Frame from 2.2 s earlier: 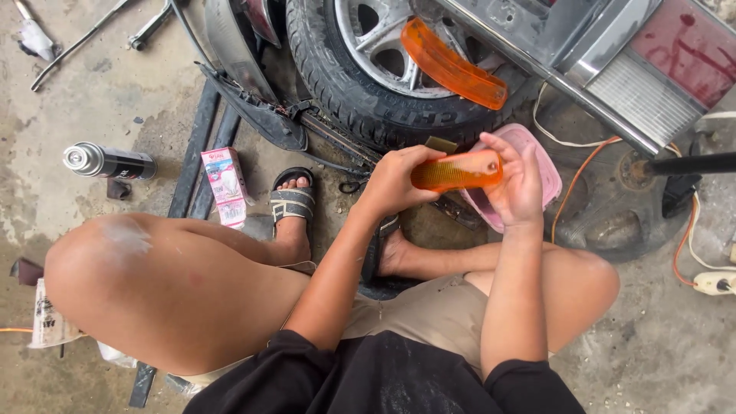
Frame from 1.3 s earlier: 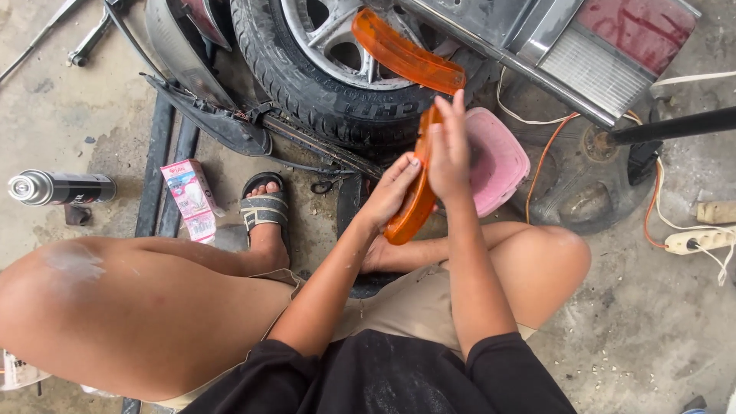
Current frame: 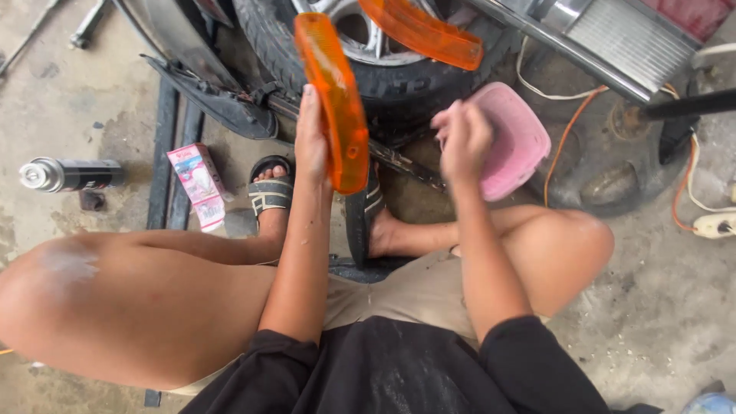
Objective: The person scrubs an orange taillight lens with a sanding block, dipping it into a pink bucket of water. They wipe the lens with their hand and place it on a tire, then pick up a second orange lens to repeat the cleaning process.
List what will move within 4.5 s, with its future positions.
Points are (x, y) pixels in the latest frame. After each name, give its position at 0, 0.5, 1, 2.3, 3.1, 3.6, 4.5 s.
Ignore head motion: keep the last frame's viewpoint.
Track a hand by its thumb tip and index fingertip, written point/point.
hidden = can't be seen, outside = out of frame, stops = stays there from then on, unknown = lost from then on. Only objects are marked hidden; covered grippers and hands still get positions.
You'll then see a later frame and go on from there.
orange taillight lens: (338, 101) (389, 132) (396, 141) (339, 105) (365, 117) (374, 120) (295, 109)
left hand: (321, 84)/(324, 69) (368, 122)/(380, 111) (378, 125)/(392, 116) (320, 110)/(338, 107) (356, 117)/(373, 122) (365, 120)/(380, 128) (272, 109)/(294, 104)
right hand: (457, 102)/(440, 123) (468, 143)/(463, 159) (428, 116)/(421, 95) (344, 164)/(353, 120) (366, 137)/(367, 101) (356, 165)/(368, 100) (308, 214)/(318, 157)

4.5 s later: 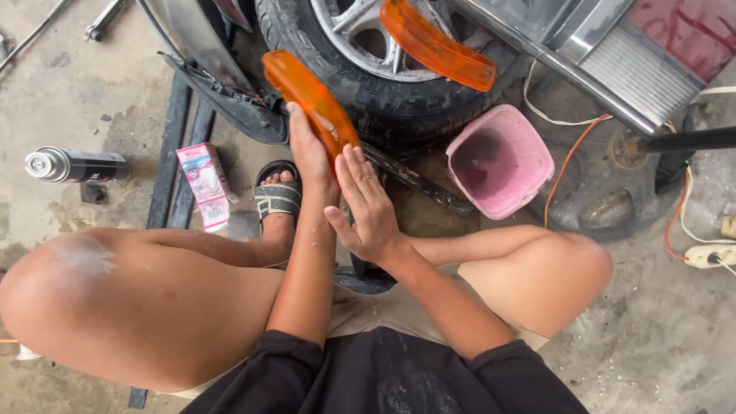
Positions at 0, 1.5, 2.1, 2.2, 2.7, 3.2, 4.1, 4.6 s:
orange taillight lens: (316, 106) (352, 114) (409, 160) (381, 141) (420, 174) (390, 127) (421, 141) (424, 143)
left hand: (292, 104)/(313, 101) (325, 99)/(344, 106) (393, 129)/(414, 132) (374, 131)/(384, 124) (420, 147)/(428, 147) (370, 121)/(393, 124) (399, 113)/(428, 117) (413, 109)/(438, 119)
right hand: (324, 213)/(337, 156) (374, 170)/(372, 144) (379, 49)/(407, 36) (350, 94)/(377, 64) (388, 92)/(422, 45) (355, 190)/(375, 146) (480, 134)/(487, 115) (472, 113)/(479, 89)

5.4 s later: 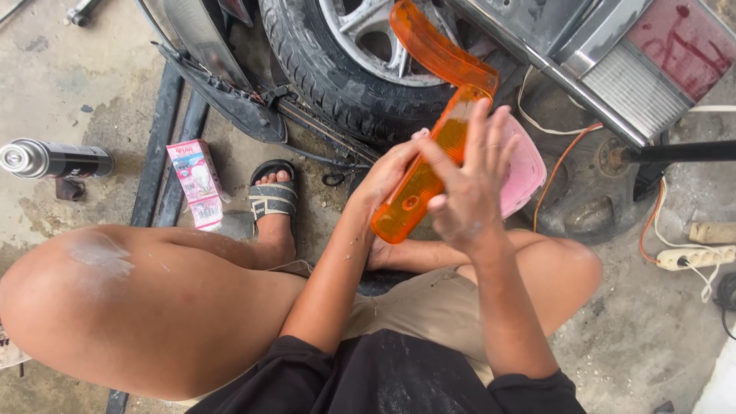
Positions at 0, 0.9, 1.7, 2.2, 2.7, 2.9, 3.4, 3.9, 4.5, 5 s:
orange taillight lens: (432, 164) (415, 116) outside outside outside outside outside (312, 15) (303, 23) (305, 9)
dark sanding block: hidden hidden (326, 131) (338, 135) (340, 136) (343, 137) (345, 138) (343, 138) (340, 140) (347, 141)
left hand: (423, 137)/(444, 140) (408, 119)/(415, 137) (313, 122)/(301, 111) (319, 127)/(314, 114) (323, 125)/(314, 112) (324, 127)/(315, 112) (325, 126)/(317, 112) (323, 128)/(319, 114) (320, 131)/(316, 118) (329, 131)/(321, 118)
right hand: (435, 199)/(416, 132) (396, 187)/(439, 132) (304, 41)/(334, 11) (289, 37)/outside (299, 24)/(341, 5) (306, 25)/(350, 7) (324, 40)/(354, 9) (368, 5)/outside (353, 10)/outside (407, 64)/(436, 17)

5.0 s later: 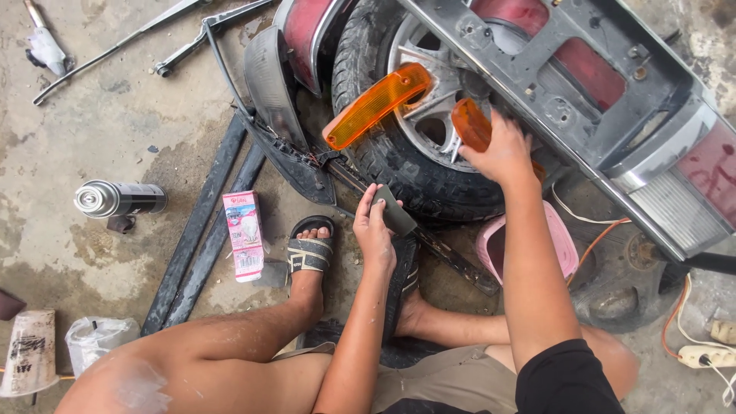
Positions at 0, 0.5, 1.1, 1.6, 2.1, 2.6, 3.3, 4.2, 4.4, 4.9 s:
orange taillight lens: (489, 140) (481, 201) (486, 254) (485, 234) (475, 224) (463, 219) (438, 216) (439, 220) (443, 216) (451, 208)
dark sanding block: (394, 212) (426, 207) (509, 239) (517, 243) (481, 234) (484, 240) (436, 207) (445, 159) hidden hidden
left hand: (380, 202)/(372, 186) (426, 206)/(427, 189) (468, 214)/(497, 232) (477, 223)/(470, 201) (449, 214)/(453, 189) (446, 209)/(446, 189) (420, 214)/(418, 200) (422, 214)/(432, 218) (427, 232)/(431, 207) (420, 216)/(426, 210)
right hand: (460, 150)/(491, 111) (459, 204)/(498, 173) (490, 252)/(512, 236) (524, 238)/(527, 229) (476, 243)/(487, 230) (483, 242)/(488, 230) (429, 220)/(441, 193) (438, 168)/(451, 145) (441, 159)/(452, 138) (412, 249)/(440, 208)

